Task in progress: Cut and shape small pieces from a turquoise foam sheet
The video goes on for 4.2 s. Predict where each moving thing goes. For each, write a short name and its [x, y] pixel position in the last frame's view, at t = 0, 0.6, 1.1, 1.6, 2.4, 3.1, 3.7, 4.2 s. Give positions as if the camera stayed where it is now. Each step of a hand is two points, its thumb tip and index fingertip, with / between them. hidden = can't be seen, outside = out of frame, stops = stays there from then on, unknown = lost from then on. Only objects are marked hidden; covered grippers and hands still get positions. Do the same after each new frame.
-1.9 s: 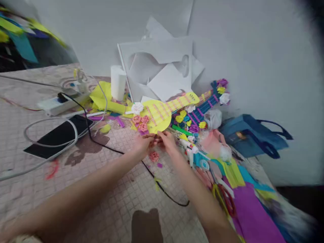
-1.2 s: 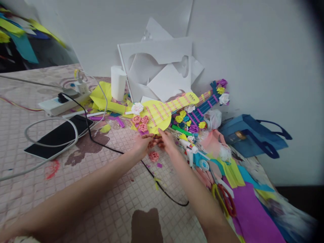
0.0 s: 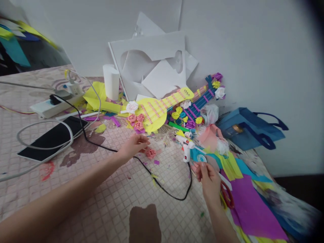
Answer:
pink paper rose: [150, 154] [152, 154] [150, 147] [147, 138] [148, 139] [148, 138] [149, 138] [148, 126]
white hot glue gun: [187, 146] [187, 146] [187, 145] [181, 146] [175, 150] [176, 150] [176, 151] [184, 147]
left hand: [150, 145]/[148, 141] [155, 160]/[155, 148] [154, 150]/[153, 143] [145, 132]/[146, 138] [147, 133]/[149, 138] [148, 133]/[150, 137] [149, 132]/[149, 139] [152, 129]/[152, 123]
right hand: [202, 164]/[198, 166] [192, 159]/[197, 153] [182, 152]/[183, 151] [175, 156]/[175, 161] [169, 159]/[168, 160] [170, 159]/[170, 162] [171, 160]/[169, 164] [181, 153]/[181, 153]

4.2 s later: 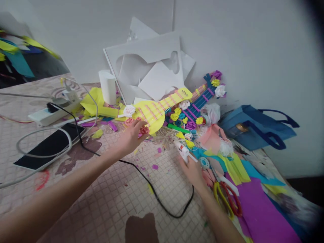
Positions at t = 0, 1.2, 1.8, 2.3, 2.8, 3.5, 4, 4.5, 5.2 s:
pink paper rose: [144, 130] [151, 131] [151, 131] [150, 131] stops
left hand: [148, 133]/[148, 126] [151, 134]/[153, 127] [151, 134]/[152, 126] [150, 134]/[152, 126] [145, 141]/[144, 133] [148, 142]/[147, 139] [148, 143]/[146, 140] [148, 144]/[147, 141] [143, 149]/[142, 145]
right hand: [180, 157]/[181, 156] [185, 179]/[184, 178] [152, 129]/[157, 124] [148, 129]/[157, 123] unknown

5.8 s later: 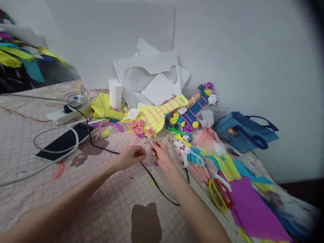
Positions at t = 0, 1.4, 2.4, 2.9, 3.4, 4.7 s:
left hand: [146, 157]/[145, 158] [168, 175]/[172, 170] [164, 180]/[166, 181] [164, 183]/[167, 184] [163, 179]/[168, 180] [169, 186]/[168, 182]
right hand: [151, 141]/[150, 146] [173, 172]/[172, 179] [173, 180]/[170, 184] [169, 181]/[167, 176] [172, 180]/[168, 184] [179, 182]/[179, 191]

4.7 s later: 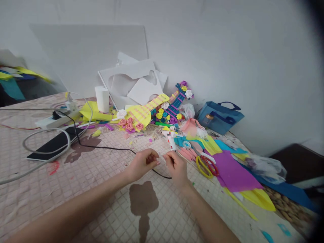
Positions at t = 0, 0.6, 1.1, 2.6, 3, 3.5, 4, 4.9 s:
white hot glue gun: [170, 136] [170, 136] [170, 136] [170, 136] [171, 136] [163, 131] stops
left hand: [159, 162]/[158, 160] [159, 164]/[158, 168] [155, 160]/[150, 164] [148, 164]/[149, 168] [149, 163]/[150, 163] [146, 159]/[152, 160] [145, 158]/[151, 159] [151, 163]/[157, 164]
right hand: [166, 156]/[167, 164] [157, 162]/[160, 159] [157, 164]/[159, 163] [161, 163]/[162, 164] [172, 144]/[174, 143] [164, 139]/[165, 137] [179, 146]/[179, 151] [204, 149]/[206, 148]

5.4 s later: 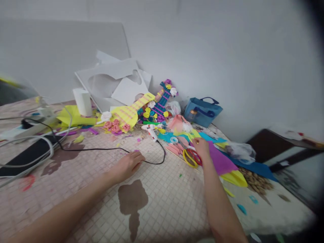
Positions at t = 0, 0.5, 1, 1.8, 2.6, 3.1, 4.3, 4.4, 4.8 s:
purple sheet: [220, 161] [223, 162] [219, 160] [183, 159] [162, 190] [161, 181] [151, 177] stops
small yellow paper piece: [194, 136] [194, 136] [194, 136] [194, 136] [194, 136] [194, 136] [194, 136] [194, 136] [179, 141]
left hand: [141, 162]/[145, 164] [142, 163]/[144, 165] [142, 163]/[145, 165] [144, 155]/[146, 159] [146, 172]/[149, 163] [144, 166]/[145, 159] [140, 157]/[138, 152] stops
right hand: [194, 140]/[193, 141] [202, 149]/[204, 147] [208, 148]/[207, 148] [183, 143]/[184, 143] [163, 157]/[162, 155] [163, 150]/[165, 152] [185, 147]/[187, 144] [184, 148]/[185, 143] [189, 142]/[188, 141]

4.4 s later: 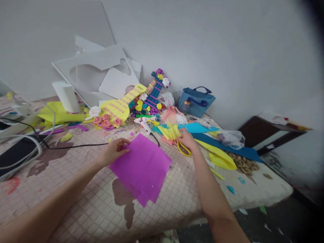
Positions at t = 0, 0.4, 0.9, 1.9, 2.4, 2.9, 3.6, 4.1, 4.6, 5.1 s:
small yellow paper piece: [171, 132] [172, 132] [174, 132] [194, 121] [198, 131] stops
right hand: [177, 139]/[178, 133] [181, 132]/[181, 131] [182, 129]/[181, 131] [193, 127]/[197, 128] [180, 135]/[183, 138] [180, 144]/[187, 145] [181, 146]/[186, 146] [181, 143]/[185, 144] [155, 149]/[157, 151] [155, 148]/[158, 152]

